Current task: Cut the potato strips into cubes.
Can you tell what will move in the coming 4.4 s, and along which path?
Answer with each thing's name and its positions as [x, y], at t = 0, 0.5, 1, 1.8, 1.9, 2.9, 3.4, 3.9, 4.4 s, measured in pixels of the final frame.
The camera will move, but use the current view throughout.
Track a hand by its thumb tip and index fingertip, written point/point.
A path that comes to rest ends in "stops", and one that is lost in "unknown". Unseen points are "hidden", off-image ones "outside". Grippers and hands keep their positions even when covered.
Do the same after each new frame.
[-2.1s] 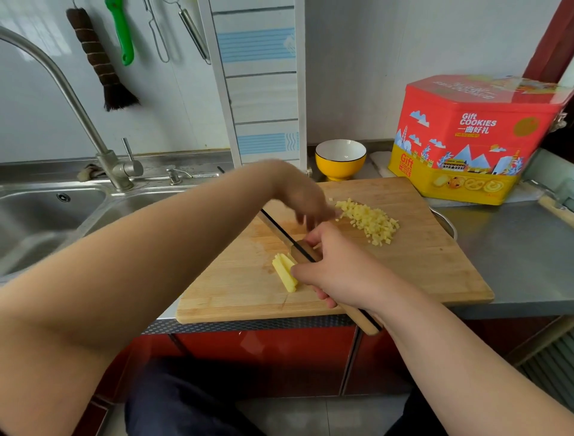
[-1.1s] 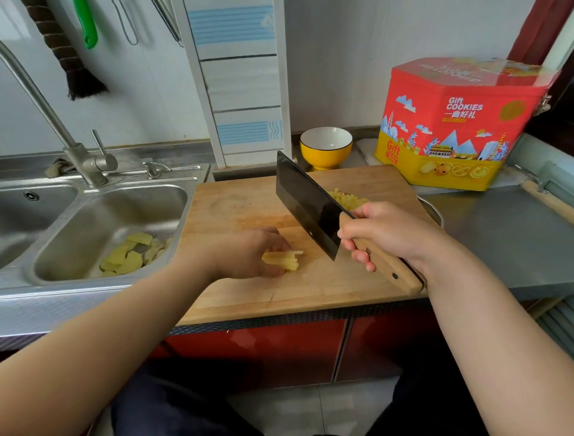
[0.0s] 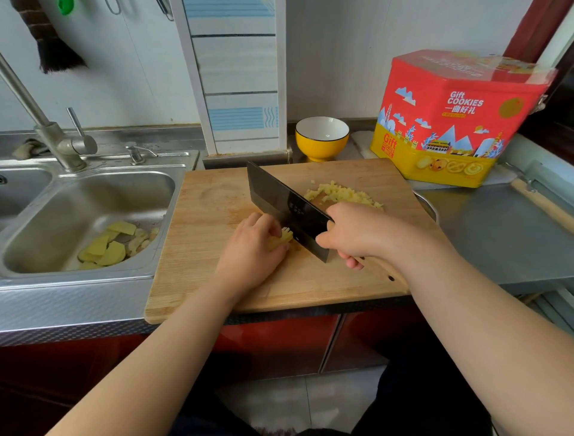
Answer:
cleaver with wooden handle: [307, 218] [303, 211] [299, 214] [294, 219] [294, 219] [290, 220] [288, 216] [290, 222] [284, 222]
left hand: [286, 245]/[279, 235] [285, 243]/[281, 242] [284, 243]/[280, 243] [282, 244]/[278, 246] [283, 244]/[278, 246] [281, 249]/[277, 249] [278, 250]/[273, 251] [279, 251]/[273, 251] [273, 252]/[268, 254]
right hand: [320, 235]/[321, 226] [325, 224]/[332, 230] [318, 230]/[314, 226] [316, 233]/[314, 223] [316, 234]/[312, 227] [314, 235]/[318, 240] [316, 228]/[322, 232] [314, 236]/[319, 239] [309, 234]/[311, 234]

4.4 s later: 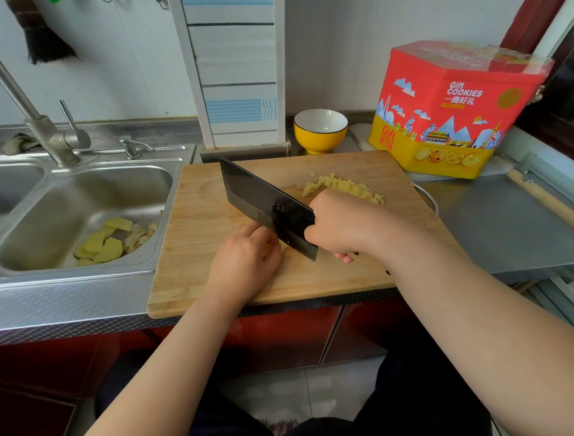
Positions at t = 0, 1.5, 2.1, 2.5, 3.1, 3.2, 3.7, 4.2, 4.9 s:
cleaver with wooden handle: [287, 214] [279, 217] [275, 220] [286, 217] [272, 224] [266, 226] [273, 219] [268, 229] [293, 213]
left hand: [275, 244]/[271, 246] [274, 248]/[269, 248] [270, 251]/[265, 254] [272, 253]/[267, 254] [267, 257]/[264, 257] [268, 258]/[264, 258] [260, 261]/[258, 260] [262, 263]/[261, 260] [272, 259]/[264, 257]
right hand: [313, 226]/[315, 225] [304, 229]/[312, 234] [302, 232]/[308, 233] [306, 231]/[314, 234] [298, 239]/[302, 241] [293, 242]/[295, 247] [296, 231]/[302, 232] [294, 241]/[299, 249] [306, 231]/[309, 235]

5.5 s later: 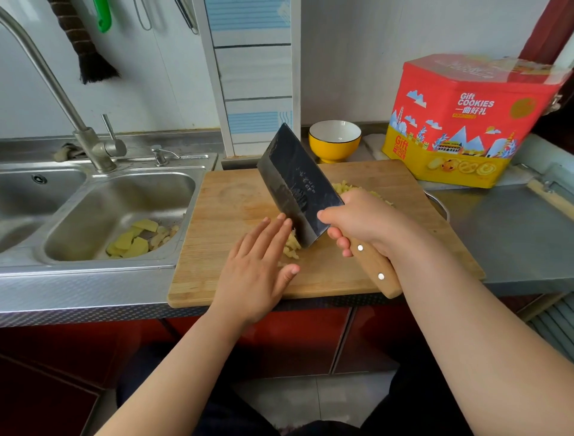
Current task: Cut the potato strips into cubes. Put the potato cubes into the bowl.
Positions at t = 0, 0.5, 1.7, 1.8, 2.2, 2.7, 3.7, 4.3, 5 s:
cleaver with wooden handle: [316, 198] [307, 210] [336, 211] [352, 203] [391, 182] [412, 173] [383, 160] [307, 175] [329, 196]
yellow bowl with white inside: [335, 140] [335, 140] [335, 140] [335, 140] [335, 140] [337, 137] [289, 169] [269, 185] [269, 185]
left hand: [298, 260]/[285, 222] [258, 232]/[261, 229] [227, 238]/[237, 226] [234, 231]/[244, 220] [280, 173]/[283, 164] [329, 137]/[318, 145] [274, 176]/[266, 170] [235, 145]/[242, 119] [293, 175]/[295, 164]
right hand: [321, 215]/[321, 221] [314, 226]/[317, 230] [343, 220]/[349, 226] [360, 213]/[364, 220] [395, 192]/[401, 189] [413, 181]/[426, 196] [402, 146]/[395, 203] [313, 188]/[336, 176] [323, 208]/[354, 190]

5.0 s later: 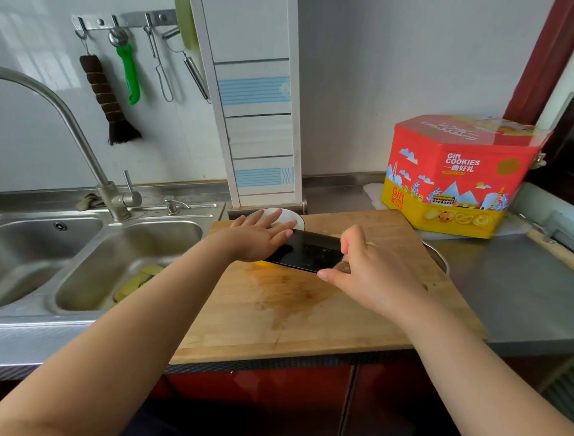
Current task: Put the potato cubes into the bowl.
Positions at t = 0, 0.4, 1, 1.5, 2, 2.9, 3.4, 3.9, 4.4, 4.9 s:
cleaver with wooden handle: [323, 254] [352, 255] [427, 246] [450, 271] [386, 264] [329, 231] [322, 232] [324, 232] [350, 227] [424, 266]
pile of potato cubes: [358, 255] [358, 255] [358, 255] [358, 255] [362, 255] [313, 224] [301, 219] [274, 242] stops
left hand: [291, 230]/[294, 218] [281, 211]/[271, 205] [373, 216]/[369, 197] [360, 221]/[347, 223] [355, 214]/[349, 219] [333, 231]/[333, 206] [314, 219]/[311, 212] [287, 205]/[284, 206] [282, 206]/[283, 200] [359, 223]/[351, 219]
right hand: [317, 265]/[346, 249] [366, 276]/[398, 260] [427, 246]/[427, 259] [450, 279]/[446, 282] [393, 273]/[397, 261] [334, 239]/[333, 244] [325, 241]/[329, 243] [329, 239]/[332, 241] [355, 236]/[357, 238] [430, 275]/[428, 279]

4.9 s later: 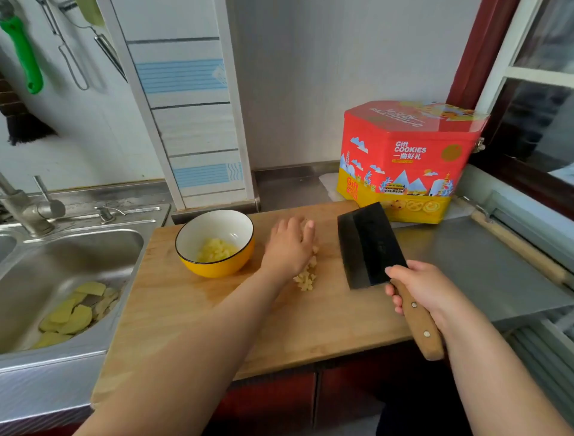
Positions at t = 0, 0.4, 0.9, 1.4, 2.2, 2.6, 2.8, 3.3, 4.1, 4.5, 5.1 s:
cleaver with wooden handle: [378, 261] [365, 244] [346, 255] [325, 275] [269, 228] [280, 222] [281, 217] [257, 200] [289, 213] [300, 226] [333, 254]
left hand: [312, 221]/[305, 216] [306, 221]/[300, 222] [294, 223]/[277, 222] [302, 227]/[304, 229] [256, 193]/[255, 190] [219, 200]/[219, 211] [204, 219]/[224, 198] [230, 209]/[220, 188] [221, 213]/[228, 193] [213, 215]/[228, 197] [199, 292]/[188, 283]
right hand: [384, 270]/[383, 274] [370, 251]/[371, 248] [357, 262]/[359, 254] [329, 288]/[330, 273] [267, 236]/[273, 227] [282, 231]/[298, 214] [283, 225]/[293, 221] [253, 207]/[272, 197] [291, 222]/[302, 219] [302, 235]/[316, 224] [336, 256]/[343, 253]

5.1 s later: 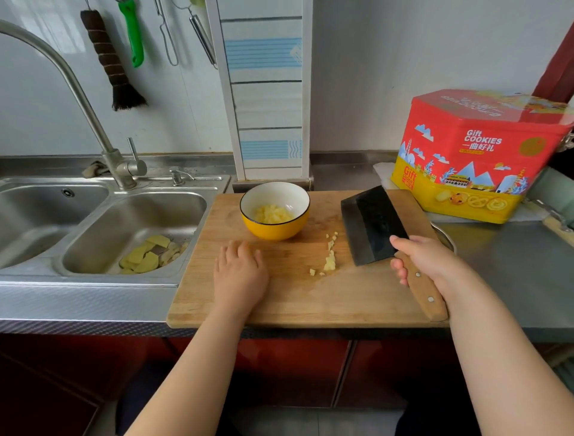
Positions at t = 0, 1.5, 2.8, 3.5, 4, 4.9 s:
cleaver with wooden handle: [383, 236] [375, 259] [368, 229] [337, 211] [341, 206] [378, 228]
left hand: [255, 250]/[245, 242] [369, 210]/[363, 198] [273, 139]/[300, 150] [234, 142]/[254, 142] [250, 136]/[261, 134] [311, 248]/[326, 239]
right hand: [387, 237]/[393, 237] [369, 271]/[379, 259] [372, 242]/[374, 240] [336, 241]/[332, 206] [348, 240]/[341, 204] [396, 237]/[395, 217]

